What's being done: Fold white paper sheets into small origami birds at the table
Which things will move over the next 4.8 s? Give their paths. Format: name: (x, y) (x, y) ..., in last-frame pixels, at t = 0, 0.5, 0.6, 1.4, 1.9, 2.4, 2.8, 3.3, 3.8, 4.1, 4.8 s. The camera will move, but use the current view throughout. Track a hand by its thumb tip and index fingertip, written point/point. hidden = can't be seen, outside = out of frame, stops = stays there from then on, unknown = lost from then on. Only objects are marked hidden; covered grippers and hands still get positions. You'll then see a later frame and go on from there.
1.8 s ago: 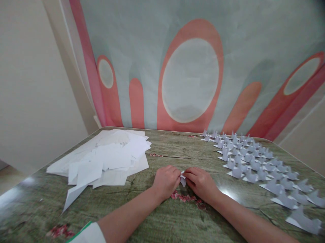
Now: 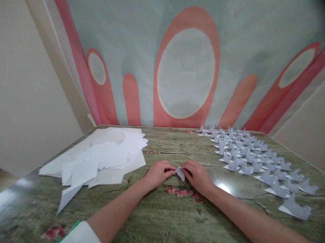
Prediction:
left hand: (176, 172)/(178, 172) (176, 172)/(179, 171) (177, 172)/(179, 171) (180, 172)/(181, 167) (180, 174)/(181, 167) (177, 171)/(180, 168) (180, 171)/(178, 169) (181, 172)/(177, 171) (179, 170)/(178, 168) (179, 171)/(179, 170) (183, 175)/(183, 171)

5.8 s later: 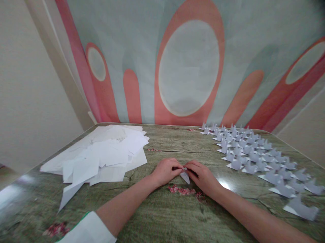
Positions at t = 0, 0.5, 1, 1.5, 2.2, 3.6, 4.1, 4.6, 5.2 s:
left hand: (184, 170)/(185, 171) (182, 171)/(184, 169) (183, 173)/(182, 173) (181, 173)/(181, 172) (180, 175)/(180, 175) (175, 172)/(183, 173) (179, 181)/(184, 172) (178, 177)/(184, 173) (179, 178)/(183, 173)
right hand: (187, 171)/(182, 170) (187, 171)/(183, 170) (188, 173)/(184, 173) (185, 174)/(185, 174) (186, 179)/(186, 181) (198, 188)/(184, 183) (198, 179)/(185, 181) (195, 173)/(186, 175) (196, 172)/(188, 173)

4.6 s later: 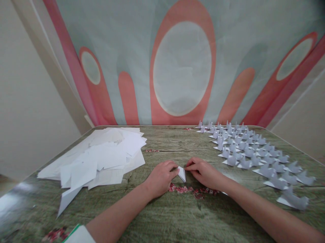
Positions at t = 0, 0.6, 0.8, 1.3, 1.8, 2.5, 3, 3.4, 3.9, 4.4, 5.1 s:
left hand: (175, 176)/(181, 172) (176, 177)/(181, 172) (176, 177)/(181, 171) (177, 177)/(181, 171) (176, 178)/(179, 175) (184, 180)/(180, 170) (183, 181)/(179, 170) (180, 178)/(179, 168) (177, 176)/(179, 169) (177, 167)/(179, 170) (179, 167)/(179, 168)
right hand: (192, 171)/(183, 174) (193, 170)/(186, 172) (193, 171)/(185, 172) (190, 172)/(183, 174) (185, 180)/(177, 174) (186, 177)/(177, 174) (185, 172)/(178, 172) (184, 168)/(182, 170) (182, 170)/(181, 169) (183, 167)/(182, 172) (182, 167)/(180, 167)

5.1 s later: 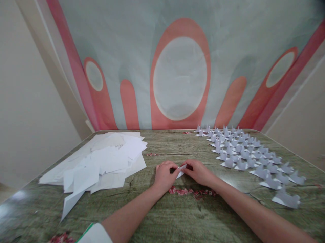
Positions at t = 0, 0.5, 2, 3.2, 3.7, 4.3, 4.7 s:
left hand: (180, 170)/(180, 171) (179, 171)/(180, 172) (182, 180)/(185, 177) (191, 196)/(187, 177) (191, 195)/(187, 178) (192, 195)/(187, 177) (187, 191)/(185, 179)
right hand: (183, 170)/(181, 170) (184, 170)/(181, 170) (196, 157)/(188, 154) (192, 176)/(182, 171) (189, 173)/(182, 166) (196, 180)/(184, 174) (193, 182)/(184, 174)

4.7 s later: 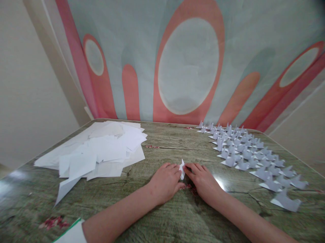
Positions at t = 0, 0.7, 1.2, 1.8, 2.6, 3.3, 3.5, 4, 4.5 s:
left hand: (185, 186)/(184, 174) (180, 177)/(183, 166) (179, 176)/(183, 165) (180, 176)/(184, 167) (180, 172)/(182, 167) (181, 177)/(185, 170) (183, 178)/(184, 170) (182, 175)/(184, 167) (187, 182)/(187, 167)

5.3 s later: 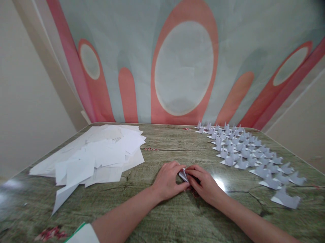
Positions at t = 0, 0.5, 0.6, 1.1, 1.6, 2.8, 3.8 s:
left hand: (189, 186)/(188, 169) (187, 183)/(188, 169) (187, 182)/(188, 169) (186, 181)/(188, 169) (185, 178)/(187, 169) (180, 169)/(185, 168) (179, 171)/(184, 169)

